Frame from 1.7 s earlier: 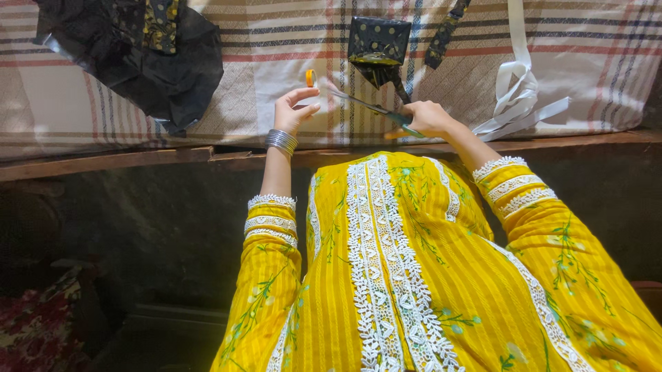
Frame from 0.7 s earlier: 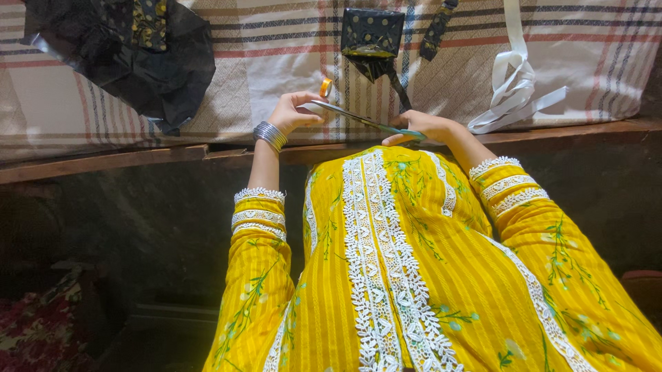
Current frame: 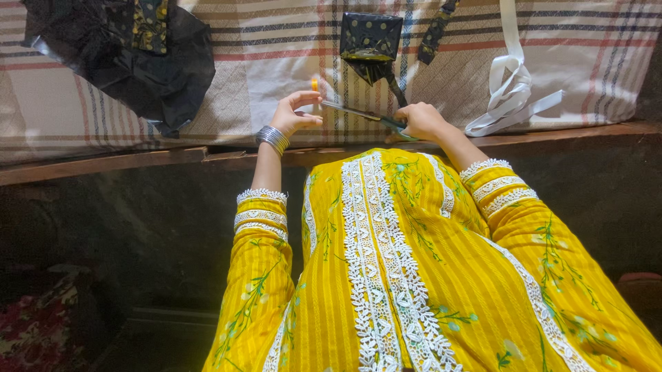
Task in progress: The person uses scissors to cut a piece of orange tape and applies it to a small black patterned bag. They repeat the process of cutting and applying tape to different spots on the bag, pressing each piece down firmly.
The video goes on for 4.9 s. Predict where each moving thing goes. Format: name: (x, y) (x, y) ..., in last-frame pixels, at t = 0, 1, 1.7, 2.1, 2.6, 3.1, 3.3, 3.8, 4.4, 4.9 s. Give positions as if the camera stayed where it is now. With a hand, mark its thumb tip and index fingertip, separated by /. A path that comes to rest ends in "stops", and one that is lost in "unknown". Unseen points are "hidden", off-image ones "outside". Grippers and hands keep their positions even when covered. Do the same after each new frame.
small piece of clear tape: hidden (331, 119) (361, 107) (377, 77) (387, 57) (383, 52) (385, 52) (383, 32) stops
left hand: (319, 122)/(319, 95) (331, 124)/(320, 105) (359, 104)/(349, 83) (358, 69)/(361, 57) (380, 62)/(379, 53) (377, 55)/(377, 54) (379, 55)/(377, 54) (379, 33)/(375, 37) (374, 37)/(369, 43) (377, 38)/(369, 45)
right hand: (392, 142)/(400, 122) (391, 115)/(389, 105) (368, 109)/(367, 104) (385, 77)/(383, 73) (400, 58)/(394, 55) (397, 48)/(391, 48) (394, 47)/(394, 44) (389, 24)/(395, 22) (386, 27)/(392, 27) (385, 33)/(393, 32)

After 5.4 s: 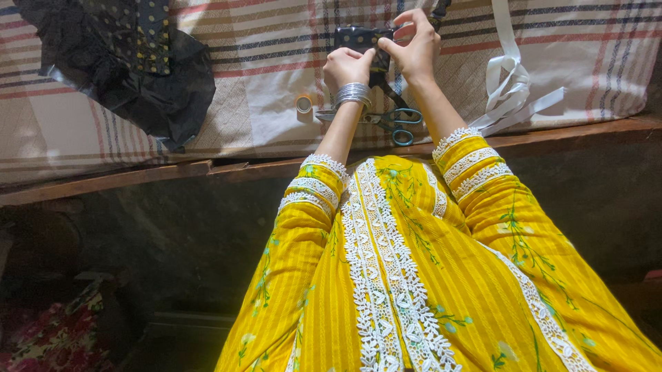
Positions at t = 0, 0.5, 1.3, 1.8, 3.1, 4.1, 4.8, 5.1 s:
orange tape roll: (304, 103) (304, 103) (304, 103) (304, 103) (304, 103) (359, 127) (370, 126) (360, 126)
left hand: (372, 50)/(362, 59) (371, 55)/(356, 67) (373, 59)/(356, 74) (369, 62)/(356, 73) (305, 128)/(292, 101) (354, 134)/(348, 115) (373, 143)/(370, 116) (367, 140)/(359, 112)
right hand: (382, 40)/(398, 22) (389, 34)/(391, 27) (384, 44)/(394, 33) (387, 39)/(393, 32) (408, 100)/(406, 96) (356, 139)/(348, 116) (375, 117)/(373, 113) (381, 148)/(369, 130)

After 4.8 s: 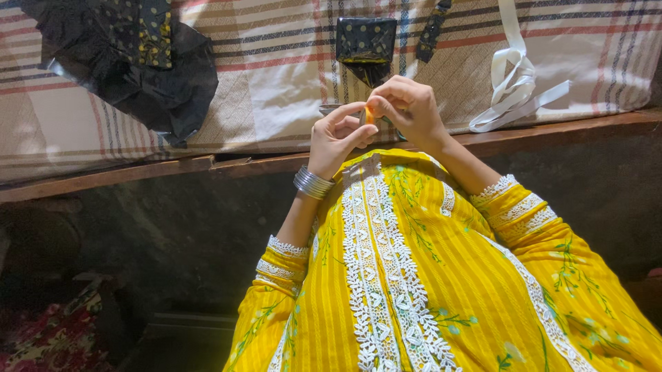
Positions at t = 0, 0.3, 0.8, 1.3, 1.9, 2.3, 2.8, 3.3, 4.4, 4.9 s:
orange tape roll: (368, 114) (358, 111) (366, 109) (366, 110) (354, 124) (376, 116) (375, 116) (377, 111) (374, 120) (368, 132)
left hand: (371, 129)/(368, 103) (365, 125)/(357, 97) (363, 126)/(362, 88) (363, 122)/(369, 96) (348, 114)/(353, 105) (360, 130)/(366, 121) (361, 126)/(372, 116) (364, 122)/(375, 115) (362, 129)/(361, 110) (351, 127)/(350, 121)
right hand: (373, 103)/(371, 99) (378, 132)/(367, 114) (366, 132)/(368, 114) (365, 136)/(368, 121) (361, 144)/(362, 128) (387, 111)/(370, 111) (384, 111)/(368, 104) (383, 109)/(369, 106) (380, 112)/(366, 120) (372, 121)/(365, 137)

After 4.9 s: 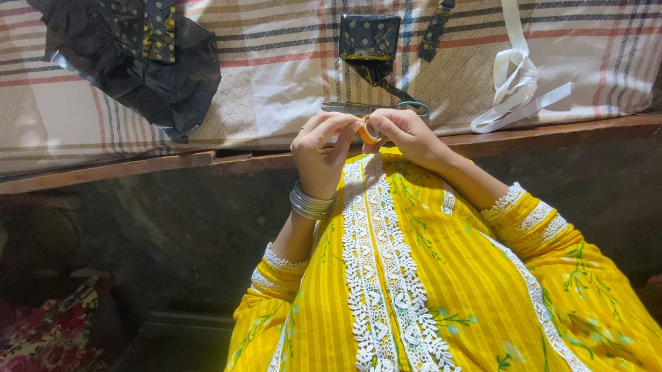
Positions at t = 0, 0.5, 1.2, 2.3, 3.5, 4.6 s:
blue-handled scissors: (372, 110) (372, 110) (372, 110) (373, 110) (378, 114) (350, 117)
orange tape roll: (370, 130) (362, 147) (366, 122) (315, 106) (315, 81) (313, 86)
left hand: (354, 124)/(353, 118) (340, 113)/(345, 111) (313, 103)/(317, 101) (306, 100)/(310, 95) (295, 105)/(305, 100) (297, 111)/(300, 97)
right hand: (375, 119)/(367, 136) (364, 139)/(359, 146) (368, 117)/(364, 127) (384, 124)/(385, 113) (404, 134)/(401, 113) (365, 111)/(379, 132)

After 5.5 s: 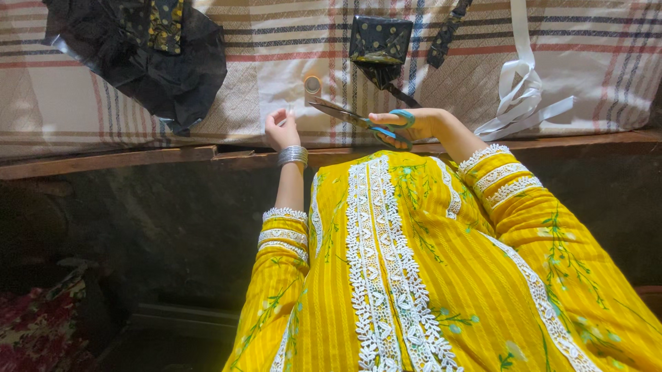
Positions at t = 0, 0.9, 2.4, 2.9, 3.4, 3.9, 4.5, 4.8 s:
orange tape roll: (312, 85) (311, 80) (314, 91) (315, 94) (315, 92) (317, 92) (305, 98) (304, 95)
small piece of clear tape: hidden hidden hidden hidden hidden hidden (300, 113) (317, 115)
left hand: (291, 112)/(284, 111) (295, 101)/(285, 91) (306, 117)/(309, 100) (306, 120)/(310, 99) (305, 119)/(309, 98) (308, 121)/(314, 97) (308, 130)/(302, 101) (316, 122)/(303, 82)
right hand: (374, 115)/(387, 137) (371, 120)/(383, 135) (375, 122)/(389, 137) (376, 130)/(392, 141) (375, 122)/(389, 138) (378, 126)/(393, 137) (384, 134)/(389, 113) (393, 131)/(391, 113)

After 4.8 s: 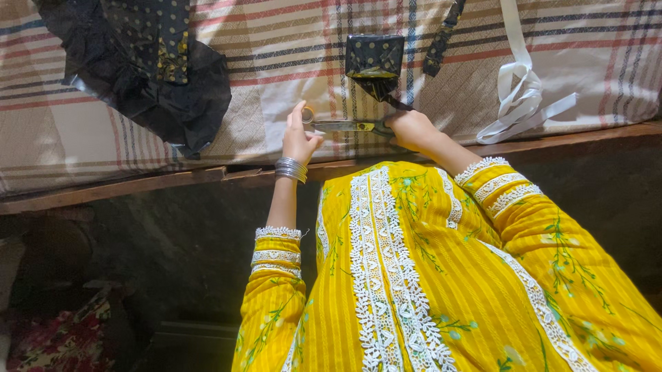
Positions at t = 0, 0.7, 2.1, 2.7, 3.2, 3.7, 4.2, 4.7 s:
small piece of clear tape: (318, 133) (358, 105) (353, 62) (352, 60) hidden hidden hidden hidden
left hand: (317, 140)/(302, 103) (356, 112)/(337, 76) (356, 69)/(351, 75) (351, 69)/(354, 74) (352, 71)/(354, 74) (358, 72)/(356, 81) (357, 78)/(355, 76) (356, 81)/(356, 78)
right hand: (393, 144)/(390, 128) (364, 103)/(362, 99) (352, 50)/(351, 45) (348, 48)/(353, 39) (347, 46)/(358, 39) (347, 47)/(361, 40) (350, 59)/(363, 26) (357, 76)/(365, 31)

